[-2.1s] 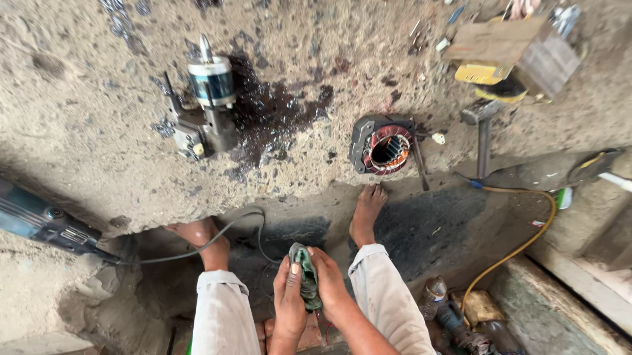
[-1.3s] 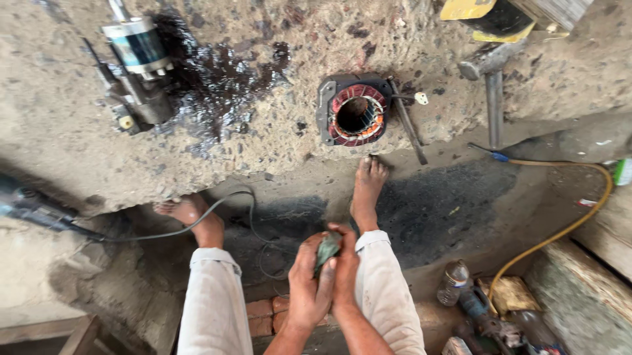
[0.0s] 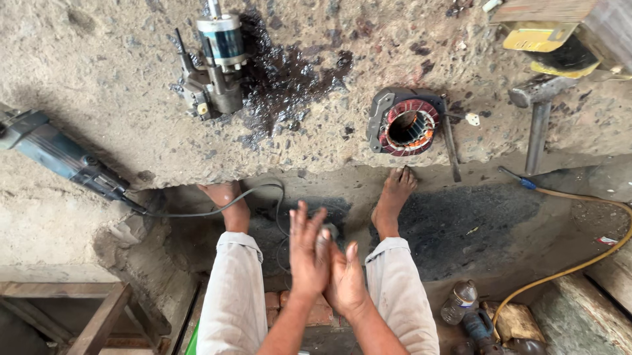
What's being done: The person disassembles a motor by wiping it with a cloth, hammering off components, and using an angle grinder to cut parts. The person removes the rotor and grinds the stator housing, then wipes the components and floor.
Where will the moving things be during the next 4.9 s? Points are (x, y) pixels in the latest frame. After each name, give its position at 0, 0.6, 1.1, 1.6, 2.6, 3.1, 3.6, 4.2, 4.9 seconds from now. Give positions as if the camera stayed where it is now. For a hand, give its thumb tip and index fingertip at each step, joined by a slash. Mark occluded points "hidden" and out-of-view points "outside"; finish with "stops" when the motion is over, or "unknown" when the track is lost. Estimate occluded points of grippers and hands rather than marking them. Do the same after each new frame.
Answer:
green cloth rag: (328, 237) (342, 250) (332, 244) (364, 236) (331, 245) (363, 195) hidden hidden (314, 113)
left hand: (322, 233)/(322, 215) (335, 239)/(344, 252) (327, 237)/(334, 237) (334, 247)/(359, 246) (291, 214)/(293, 210) (310, 226)/(357, 191) (341, 222)/(366, 203) (304, 215)/(309, 217) (291, 217)/(293, 219)
right hand: (358, 241)/(315, 227) (352, 237)/(330, 251) (343, 229)/(343, 225) (373, 218)/(366, 219) (335, 228)/(325, 222) (373, 181)/(363, 168) (353, 203)/(350, 186) (369, 202)/(364, 228) (269, 105)/(273, 101)

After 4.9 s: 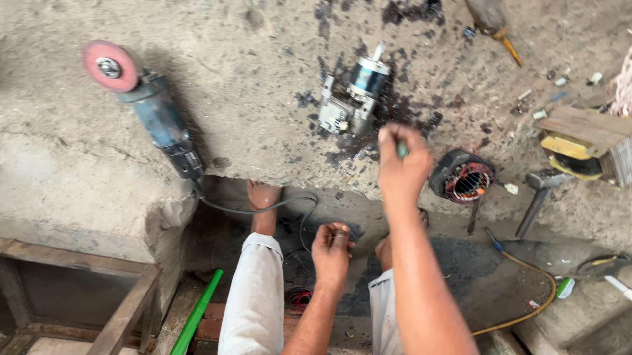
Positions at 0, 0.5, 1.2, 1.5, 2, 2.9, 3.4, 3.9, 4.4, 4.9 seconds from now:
green cloth rag: (402, 149) (329, 93) (271, 128) (234, 110) (240, 106) stops
angle grinder with red disc: (158, 113) (158, 113) (158, 113) (158, 113) (139, 125) (410, 252) (410, 259) (419, 264) (439, 262) (472, 263)
rotor and shaft on metal pump body: (355, 97) (312, 62) (320, 60) stops
left hand: (344, 227)/(344, 229) (344, 227)/(346, 227) (336, 223)/(340, 219) (331, 219)/(335, 216) (322, 217)/(325, 211) (366, 291)/(361, 269) (387, 313)/(378, 286) (392, 313)/(383, 293) (389, 303)/(393, 278) (425, 238)/(432, 226)
right hand: (384, 134)/(386, 133) (307, 88)/(314, 83) (224, 122)/(250, 125) (184, 124)/(194, 91) (131, 148)/(171, 120) (383, 257)/(401, 246) (409, 266)/(395, 247) (423, 266)/(401, 248) (440, 259)/(429, 244) (466, 258)/(456, 248)

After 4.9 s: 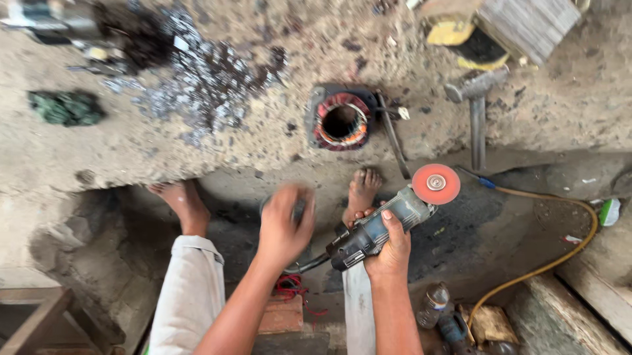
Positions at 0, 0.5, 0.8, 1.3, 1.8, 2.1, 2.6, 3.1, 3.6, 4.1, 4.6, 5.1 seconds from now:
angle grinder with red disc: (387, 222) (402, 222) (383, 213) (334, 194) (330, 185) (330, 184) (325, 176) (324, 177) (332, 181) (340, 191) (328, 189) (317, 185)
motor stator with copper windings: (341, 117) (341, 112) (310, 115) (294, 109) (293, 110) (293, 109) (295, 108) (297, 109) (303, 115) (300, 106) (295, 109) (296, 110)
left hand: (314, 205)/(314, 189) (366, 138)/(346, 135) (292, 107)/(294, 120) (273, 87)/(279, 108) (278, 88)/(278, 115) (278, 89)/(280, 114) (281, 90)/(282, 116) (281, 88)/(284, 114) (286, 88)/(287, 110) (279, 81)/(282, 107) (277, 87)/(281, 108) (281, 89)/(285, 114)
right hand: (385, 216)/(382, 205) (391, 214)/(390, 207) (362, 214)/(369, 205) (321, 204)/(337, 190) (320, 198)/(337, 184) (319, 194)/(336, 184) (315, 186)/(331, 176) (312, 183)/(328, 176) (315, 188)/(334, 179) (318, 199)/(338, 191) (311, 197)/(331, 187) (305, 193)/(319, 187)

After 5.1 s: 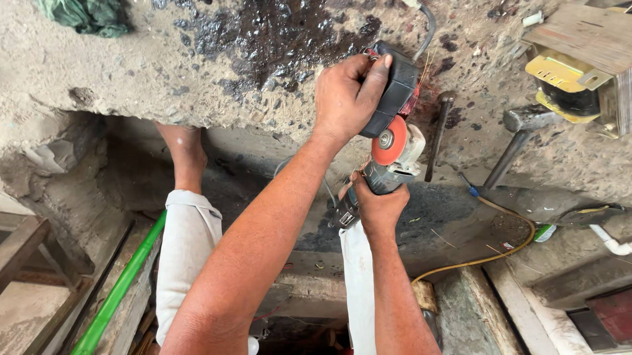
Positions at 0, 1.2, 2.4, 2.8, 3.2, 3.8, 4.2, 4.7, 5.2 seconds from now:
angle grinder with red disc: (381, 174) (402, 186) (388, 175) (385, 174) (388, 167) (387, 165) (385, 166) (387, 162) (393, 156)
left hand: (386, 60)/(369, 87) (401, 68)/(375, 89) (382, 49)/(356, 75) (380, 56)/(355, 80) (376, 63)/(354, 86) (377, 60)/(354, 84) (376, 57)/(356, 84) (379, 60)/(354, 83) (382, 58)/(361, 78)
right hand: (354, 174)/(369, 170) (378, 187)/(393, 173) (364, 181)/(377, 174) (361, 179)/(374, 173) (361, 171)/(374, 164) (358, 164)/(369, 158) (356, 164)/(366, 163) (361, 162)/(383, 152) (367, 163)/(384, 151)

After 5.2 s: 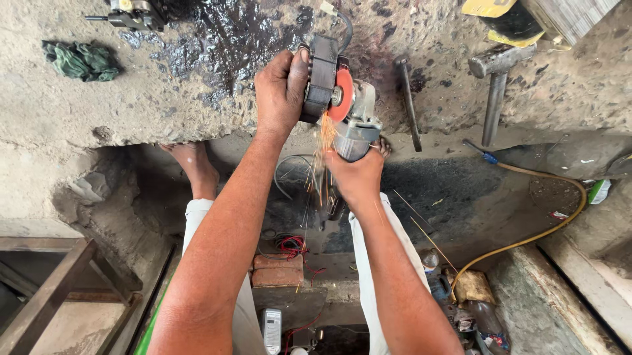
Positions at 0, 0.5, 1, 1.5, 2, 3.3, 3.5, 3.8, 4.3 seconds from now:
angle grinder with red disc: (352, 140) (349, 156) (345, 152) (344, 144) (342, 143) (343, 139) (342, 136) (342, 132) (346, 138)
motor stator with copper windings: (322, 78) (314, 67) (314, 71) (314, 71) (314, 70) (317, 55) stops
left hand: (304, 54)/(299, 77) (293, 23)/(296, 54) (294, 36)/(299, 61) (295, 36)/(300, 54) (294, 33)/(296, 60) (293, 9)/(293, 34) (291, 10)/(292, 37) (293, 10)/(292, 46) (296, 8)/(295, 39)
right hand: (326, 151)/(343, 138) (325, 162)/(350, 147) (321, 161)/(349, 144) (319, 151)/(340, 139) (316, 149)/(338, 140) (318, 146)/(336, 138) (318, 141)/(337, 135) (315, 136)/(332, 131) (322, 142)/(339, 134)

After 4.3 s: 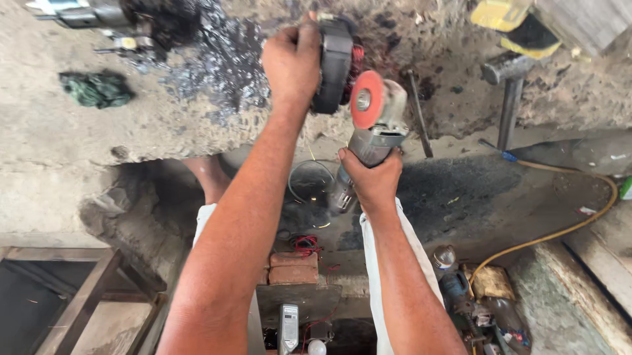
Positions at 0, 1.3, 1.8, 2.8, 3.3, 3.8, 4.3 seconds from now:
angle grinder with red disc: (368, 145) (360, 150) (359, 149) (367, 159) (366, 152) (364, 146) (364, 144)
left hand: (311, 9)/(311, 41) (314, 26)/(312, 58) (312, 29)/(316, 52) (307, 25)/(307, 62) (315, 26)/(313, 59) (313, 29)/(312, 63) (315, 30)/(316, 49)
right hand: (342, 151)/(360, 141) (335, 153)/(351, 148) (332, 151)/(348, 148) (345, 167)/(374, 146) (339, 160)/(360, 150) (333, 154)/(352, 145) (337, 152)/(359, 142)

